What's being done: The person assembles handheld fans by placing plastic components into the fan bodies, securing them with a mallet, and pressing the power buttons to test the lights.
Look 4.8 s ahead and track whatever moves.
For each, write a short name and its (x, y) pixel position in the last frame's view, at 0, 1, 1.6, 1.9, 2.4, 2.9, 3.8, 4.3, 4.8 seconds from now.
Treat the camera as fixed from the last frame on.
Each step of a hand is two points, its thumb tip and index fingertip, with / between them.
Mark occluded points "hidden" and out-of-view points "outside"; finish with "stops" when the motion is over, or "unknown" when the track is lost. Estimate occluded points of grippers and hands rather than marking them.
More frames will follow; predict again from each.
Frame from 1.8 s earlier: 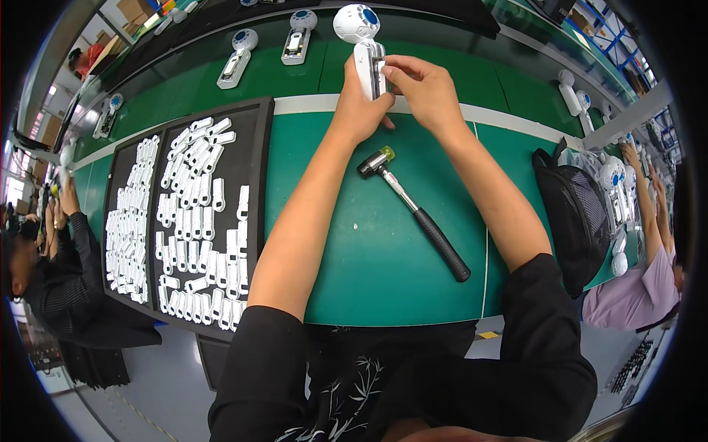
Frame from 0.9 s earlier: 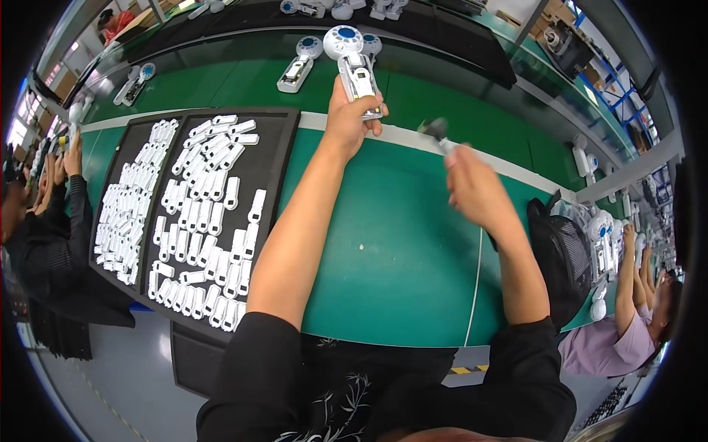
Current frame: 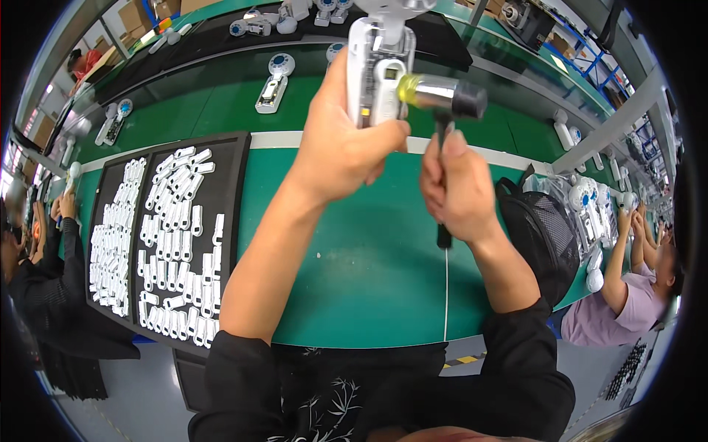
mallet with black handle and yellow tip: (444, 138) (454, 154) (386, 221) stops
white handheld fan with blue center: (383, 50) (329, 55) (136, 96) (164, 88) (189, 79) (266, 50) (346, 78) (370, 101) (370, 101)
white handheld fan with blue center: (117, 122) (117, 122) (117, 122) (117, 122) (117, 122) (117, 122) (117, 122) (175, 104) (220, 86)
left hand: (403, 125)/(388, 63) (369, 66)/(371, 48) (294, 63)/(342, 59) (302, 66)/(349, 50) (318, 79)/(347, 52) (356, 96)/(362, 52) (370, 105)/(343, 87) (228, 88)/(209, 81) (226, 94)/(207, 96)
right hand: (435, 167)/(445, 185) (451, 147)/(436, 187) (378, 167)/(385, 173) (380, 166)/(385, 171) (381, 166)/(386, 172) (380, 166)/(384, 171) (384, 170)/(388, 175) (381, 173)/(386, 176) (364, 177)/(369, 178)

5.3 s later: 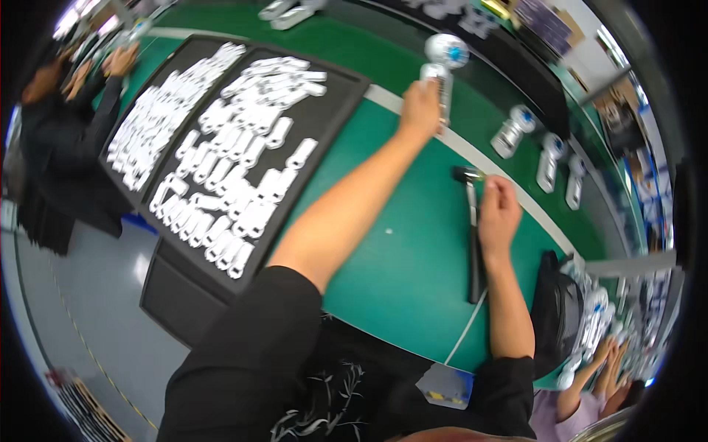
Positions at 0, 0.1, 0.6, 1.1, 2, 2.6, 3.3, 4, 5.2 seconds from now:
mallet with black handle and yellow tip: (473, 230) (473, 230) (473, 230) (473, 230) (473, 230) (473, 230) (473, 230) (474, 232) (593, 225)
white handheld fan with blue center: (439, 77) (353, 69) (342, 74) (377, 66) (490, 140) (542, 123) (567, 146) (538, 79) (568, 111)
white plastic button cover: (301, 154) (301, 154) (305, 167) (328, 130) (450, 188) (531, 156) (556, 161) (537, 94) (565, 139)
left hand: (436, 82)/(438, 99) (451, 84)/(447, 102) (459, 91)/(458, 107) (462, 91)/(462, 105) (456, 94)/(455, 108) (497, 138)/(494, 107) (531, 176)/(552, 112) (538, 123)/(536, 86) (559, 172)/(565, 123)
right hand: (490, 183)/(484, 182) (467, 158)/(461, 158) (316, 161)/(312, 162) (340, 126)/(342, 128) (455, 190)/(459, 178) (540, 162)/(541, 143) (549, 171)/(565, 154) (470, 196)/(482, 197) (593, 277)/(569, 258)

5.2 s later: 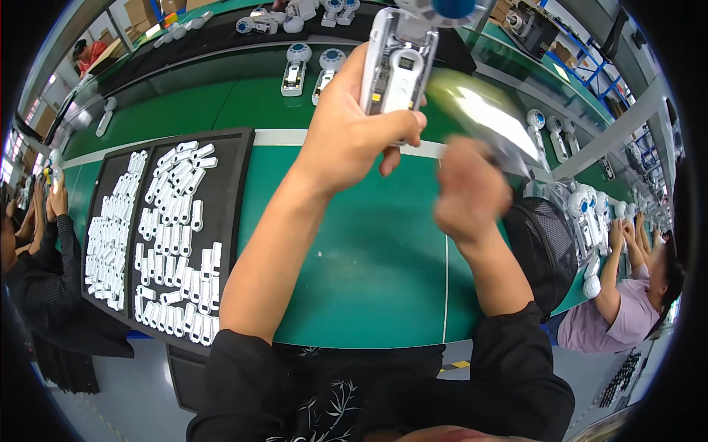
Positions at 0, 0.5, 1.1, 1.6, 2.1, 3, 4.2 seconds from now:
mallet with black handle and yellow tip: (478, 149) (499, 139) (403, 202) (395, 207) stops
white handheld fan with blue center: (406, 46) (420, 58) (310, 51) (326, 48) (319, 48) (381, 78) (492, 122)
white plastic button cover: (403, 80) (408, 93) (319, 69) (334, 59) (295, 69) (374, 97) (385, 95)
left hand: (418, 115)/(406, 61) (417, 120)/(409, 79) (296, 49)/(333, 52) (304, 59)/(345, 54) (303, 65)/(333, 60) (368, 92)/(388, 88) (324, 45)/(323, 38)
right hand: (516, 206)/(484, 196) (467, 156)/(462, 155) (376, 160)/(400, 176) (394, 139)/(398, 147) (389, 141)/(391, 152) (398, 129)/(375, 143) (412, 100)/(398, 110)

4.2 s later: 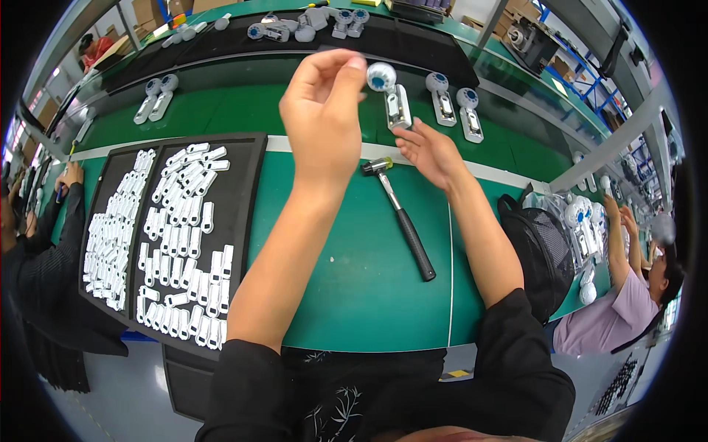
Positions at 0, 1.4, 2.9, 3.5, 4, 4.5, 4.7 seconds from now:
white plastic button cover: hidden hidden (451, 156) (420, 177) (423, 188) (433, 173) (437, 177)
left hand: (355, 58)/(349, 50) (552, 164)/(537, 223) (396, 167)/(397, 155) (394, 172)/(396, 158) (401, 167)/(400, 154) (410, 180)/(408, 169) (424, 187)/(421, 177)
right hand: (419, 113)/(406, 122) (243, 164)/(243, 155) (448, 158)/(448, 146) (416, 176)/(420, 170) (408, 185)/(416, 181) (426, 173)/(427, 164) (433, 175)/(434, 165)

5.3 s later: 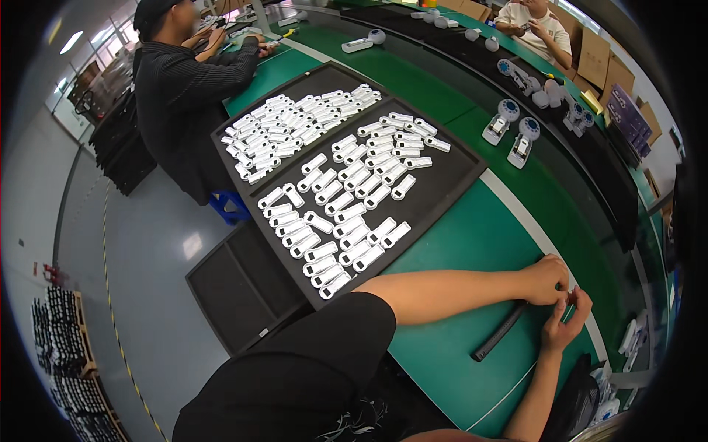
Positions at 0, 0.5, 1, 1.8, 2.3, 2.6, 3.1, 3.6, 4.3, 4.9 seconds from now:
white plastic button cover: (569, 307) (572, 287) (570, 289) (568, 285) (573, 283) (575, 285) (574, 281) (574, 282) (575, 286) (577, 287)
left hand: (562, 297)/(559, 296) (568, 281)/(563, 280) (563, 278)/(561, 276) (567, 278)/(567, 274) (564, 284)/(567, 275) (563, 290)/(565, 283) (563, 286)/(563, 280) (561, 286)/(562, 281) (563, 290)/(564, 282) (563, 295)/(567, 286)
right hand: (566, 301)/(577, 288) (568, 291)/(579, 277) (566, 293)/(574, 282) (563, 292)/(575, 273) (566, 291)/(575, 276) (570, 291)/(584, 275) (566, 292)/(583, 272) (567, 293)/(584, 273) (570, 292)/(580, 277) (575, 292)/(586, 278)

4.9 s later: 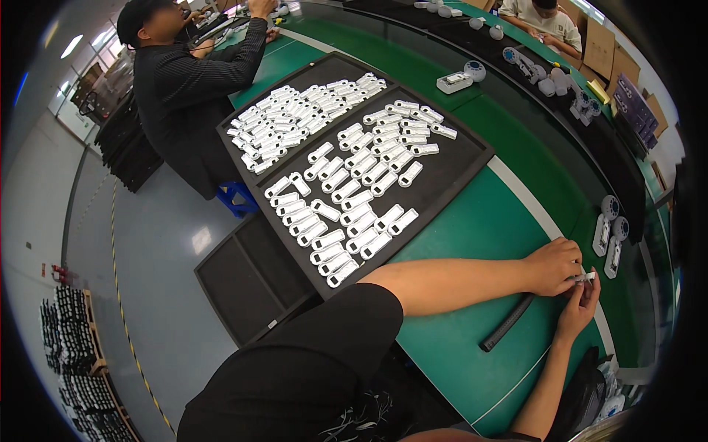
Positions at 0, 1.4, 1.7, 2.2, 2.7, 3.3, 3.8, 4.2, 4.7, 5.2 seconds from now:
white plastic button cover: (584, 277) (585, 283) (584, 282) (577, 275) (574, 275) (574, 280) (573, 281) (565, 282) (569, 287) (572, 286)
left hand: (570, 285)/(574, 276) (571, 284)/(574, 280) (569, 283)/(572, 277) (567, 274)/(569, 270) (564, 271)/(567, 267) (565, 273)/(569, 269) (559, 277)/(567, 272) (554, 275)/(566, 271) (559, 278)/(567, 272) (563, 278)/(570, 273)
right hand: (582, 282)/(593, 268) (580, 285)/(589, 276) (579, 284)/(588, 276) (570, 282)/(584, 267) (564, 282)/(584, 263) (566, 281)/(577, 267) (563, 281)/(573, 274) (558, 281)/(571, 274) (560, 283)/(570, 278) (565, 283)/(576, 275)

